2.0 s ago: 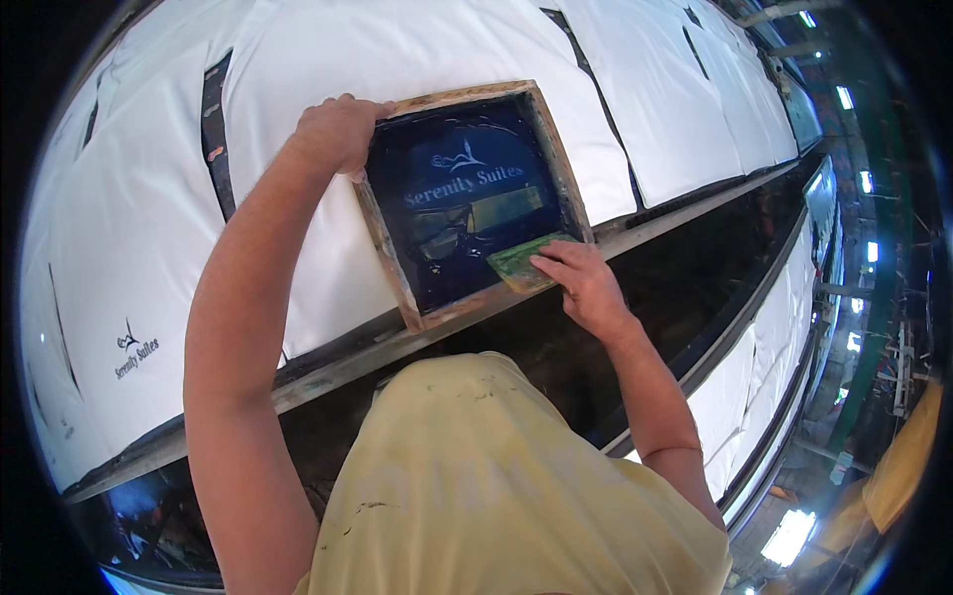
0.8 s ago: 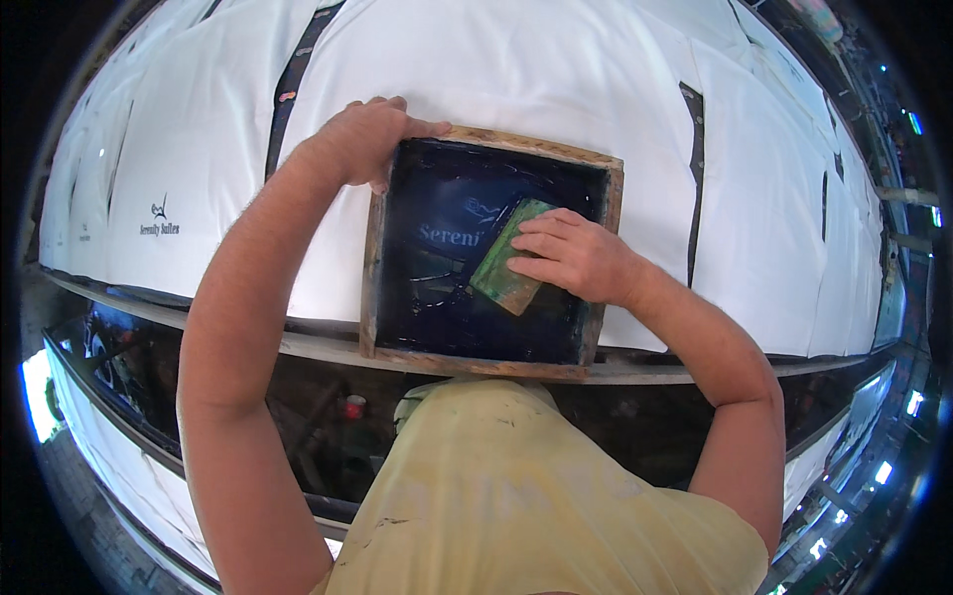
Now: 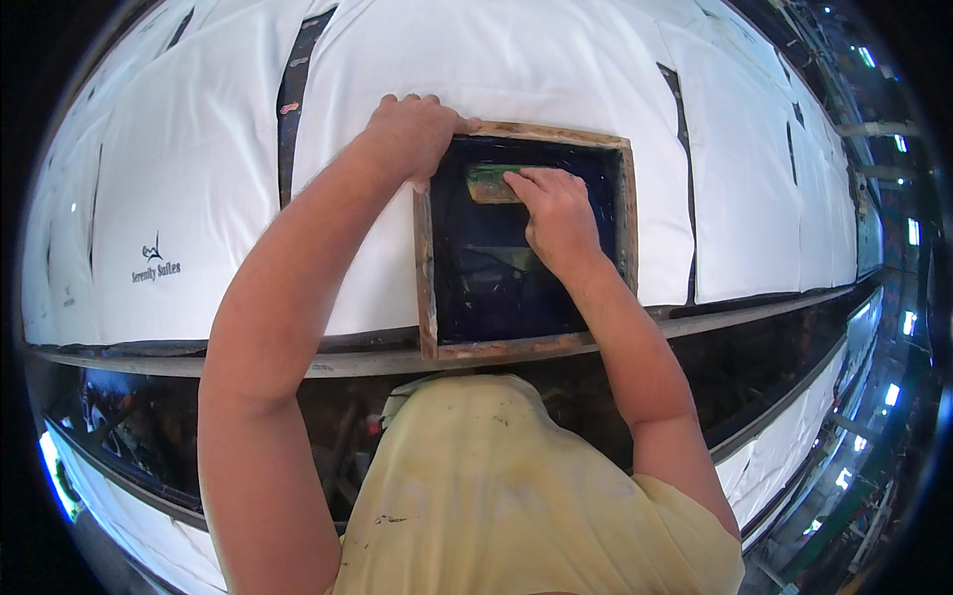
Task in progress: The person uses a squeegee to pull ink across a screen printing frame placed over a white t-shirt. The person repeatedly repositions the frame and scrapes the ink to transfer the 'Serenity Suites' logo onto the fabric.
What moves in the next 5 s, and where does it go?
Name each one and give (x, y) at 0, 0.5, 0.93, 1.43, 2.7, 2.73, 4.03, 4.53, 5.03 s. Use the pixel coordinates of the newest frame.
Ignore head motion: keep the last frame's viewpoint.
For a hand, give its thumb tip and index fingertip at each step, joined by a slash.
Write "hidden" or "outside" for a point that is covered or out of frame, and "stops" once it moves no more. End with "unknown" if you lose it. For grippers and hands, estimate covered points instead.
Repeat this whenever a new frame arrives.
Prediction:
green wooden squeegee: (515, 184) (516, 155) (478, 218) (577, 232) (559, 317) (558, 316) (503, 220) (503, 174) (488, 207)
left hand: (412, 184)/(472, 123) (408, 180)/(470, 122) (403, 175)/(462, 122) (391, 181)/(450, 120) (401, 178)/(460, 122) (399, 179)/(459, 123) (400, 179)/(458, 124) stops
right hand: (538, 203)/(511, 174) (547, 170)/(519, 148) (509, 208)/(479, 213) (595, 229)/(576, 233) (576, 341)/(559, 316) (574, 338)/(558, 313) (516, 237)/(500, 215) (535, 190)/(506, 166) (520, 196)/(487, 200)

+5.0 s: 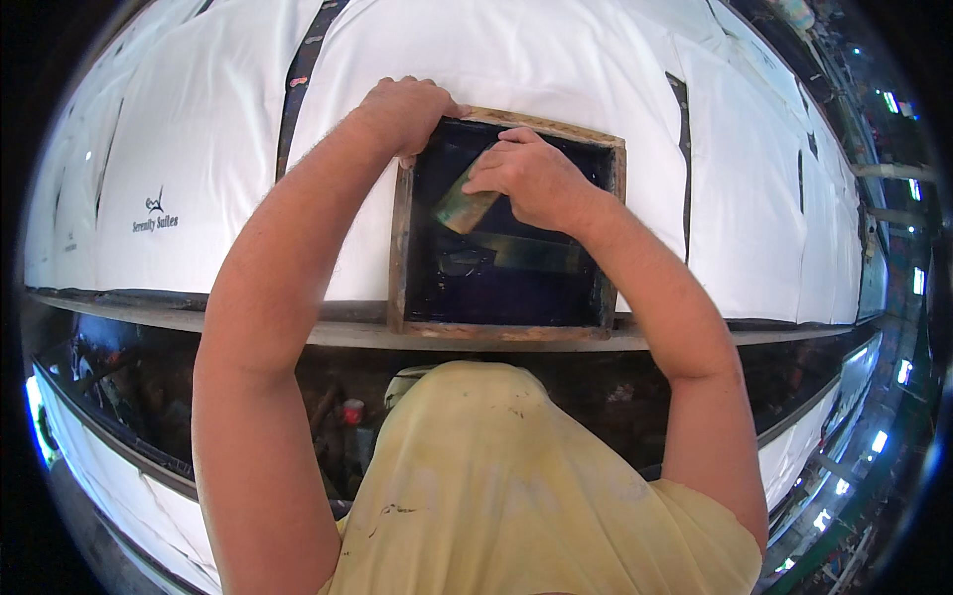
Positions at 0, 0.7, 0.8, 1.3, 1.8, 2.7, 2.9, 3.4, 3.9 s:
green wooden squeegee: (475, 192) (547, 252) (542, 250) (485, 178) (504, 258) (516, 199) (487, 150) (489, 202) (542, 243)
right hand: (509, 185)/(475, 185) (573, 268)/(553, 246) (569, 258)/(547, 238) (514, 196)/(481, 172) (542, 261)/(507, 242) (551, 209)/(518, 192) (518, 159)/(484, 146) (521, 192)/(492, 197) (576, 250)/(550, 237)

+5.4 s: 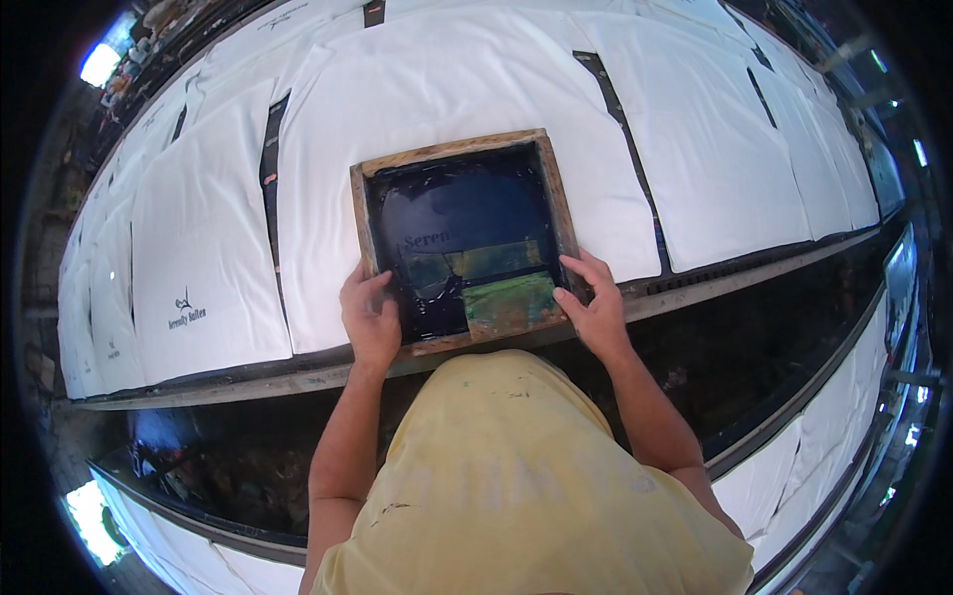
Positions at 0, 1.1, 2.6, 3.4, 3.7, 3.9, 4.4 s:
wooden screen printing frame: (466, 241) (332, 412) (348, 313) (563, 249) (588, 208) (604, 195) (632, 195)
green wooden squeegee: (511, 303) (403, 435) (409, 374) (632, 307) (649, 273) (663, 260) (693, 257)
left hand: (384, 300)/(385, 273) (316, 531)/(317, 521) (280, 413)/(283, 404) (476, 369)/(477, 367) (485, 315)/(483, 299) (495, 285)/(497, 264) (526, 284)/(530, 261)
right hand: (556, 293)/(564, 257) (451, 425)/(387, 385) (459, 391)/(426, 328) (670, 311)/(660, 253) (686, 288)/(681, 228) (698, 277)/(694, 221) (723, 273)/(717, 222)

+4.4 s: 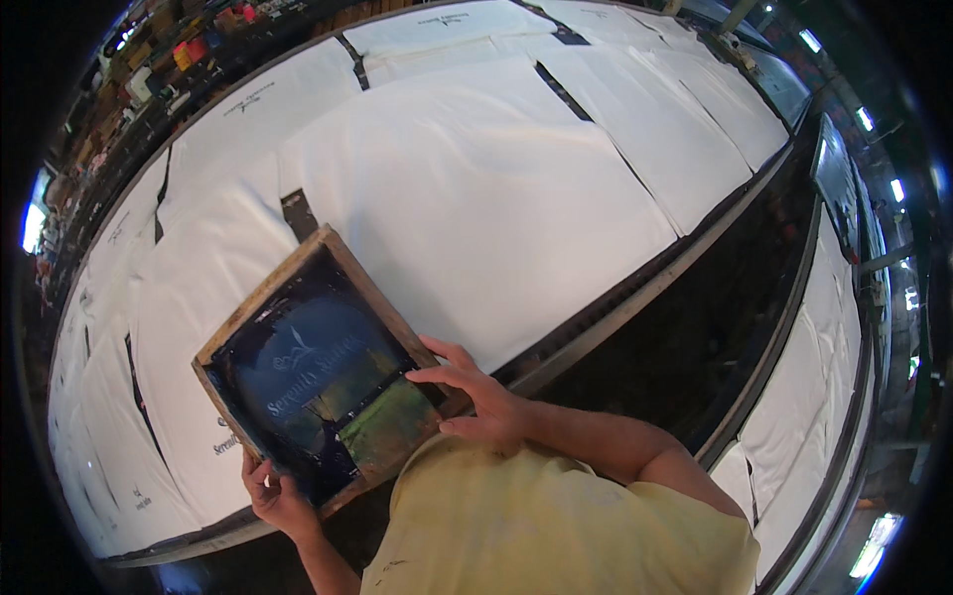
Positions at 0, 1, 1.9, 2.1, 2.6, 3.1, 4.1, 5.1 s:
wooden screen printing frame: (322, 375) (527, 193) (534, 259) (534, 258) (535, 259) (537, 260) (528, 263) (536, 266)
green wooden squeegee: (389, 428) (580, 228) (587, 299) (587, 299) (587, 299) (587, 299) (583, 293) (570, 325)
left hand: (284, 472)/(270, 460) (410, 265)/(398, 241) (482, 333)/(475, 322) (473, 334)/(467, 324) (472, 334)/(467, 324) (477, 333)/(472, 325) (425, 274)/(419, 219) (436, 270)/(447, 200)
right hand: (441, 429)/(411, 374) (647, 204)/(618, 162) (639, 274)/(619, 250) (636, 276)/(618, 253) (634, 275)/(618, 252) (633, 278)/(617, 255) (606, 307)/(591, 296) (592, 336)/(567, 326)

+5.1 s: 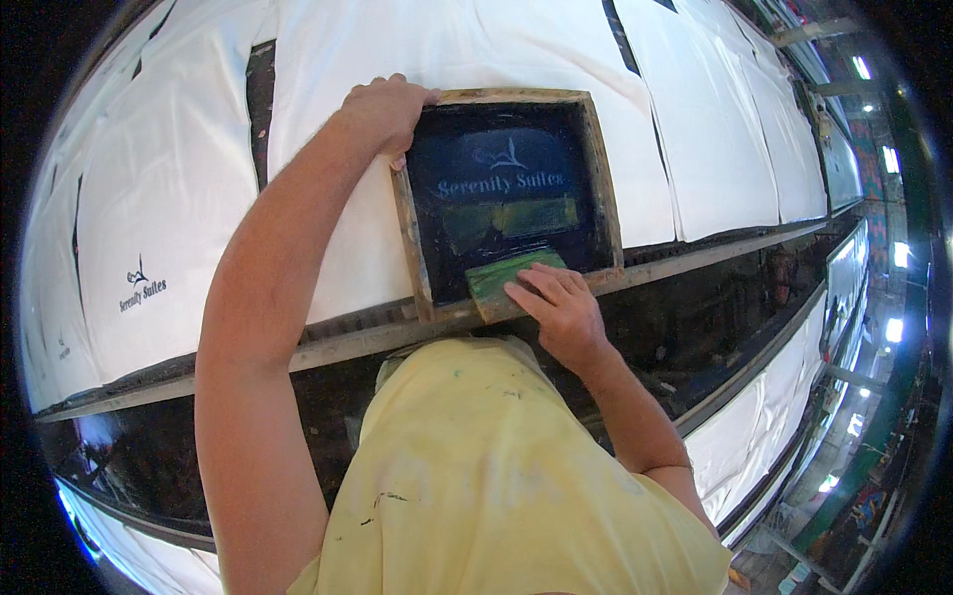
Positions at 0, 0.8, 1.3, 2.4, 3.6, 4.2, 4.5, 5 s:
green wooden squeegee: (517, 283) (479, 141) (467, 133) (547, 228) (545, 241) (531, 188) (482, 201) (476, 130)
left hand: (389, 166)/(435, 93) (387, 162)/(432, 99) (385, 162)/(427, 101) (368, 173)/(418, 103) (381, 169)/(444, 101) (383, 173)/(447, 107) (385, 161)/(444, 104) (391, 163)/(450, 100)
right hand: (537, 306)/(511, 283) (508, 150)/(477, 133) (500, 133)/(466, 124) (569, 241)/(548, 229) (561, 264)/(545, 236) (556, 188)/(531, 189) (499, 213)/(480, 192) (506, 137)/(483, 121)

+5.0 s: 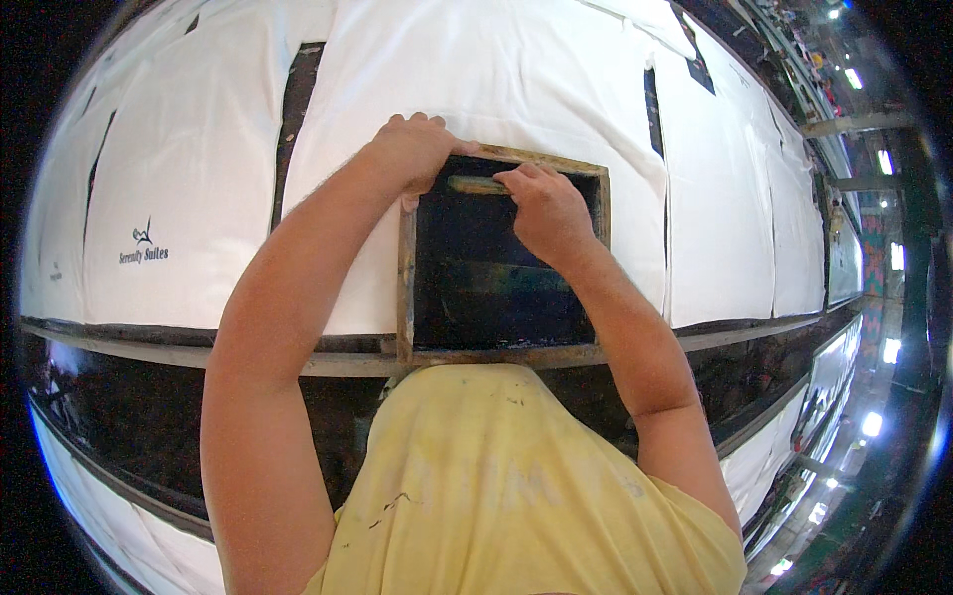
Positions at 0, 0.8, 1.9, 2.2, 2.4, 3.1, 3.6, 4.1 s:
green wooden squeegee: (491, 184) (506, 237) (483, 186) (478, 284) (496, 272) (529, 297) (477, 247) (489, 208)
right hand: (518, 199)/(499, 179) (535, 234)/(502, 240) (507, 202)/(481, 181) (499, 301)/(470, 275) (532, 277)/(502, 257) (555, 301)/(528, 288) (503, 257)/(471, 238) (521, 219)/(491, 201)

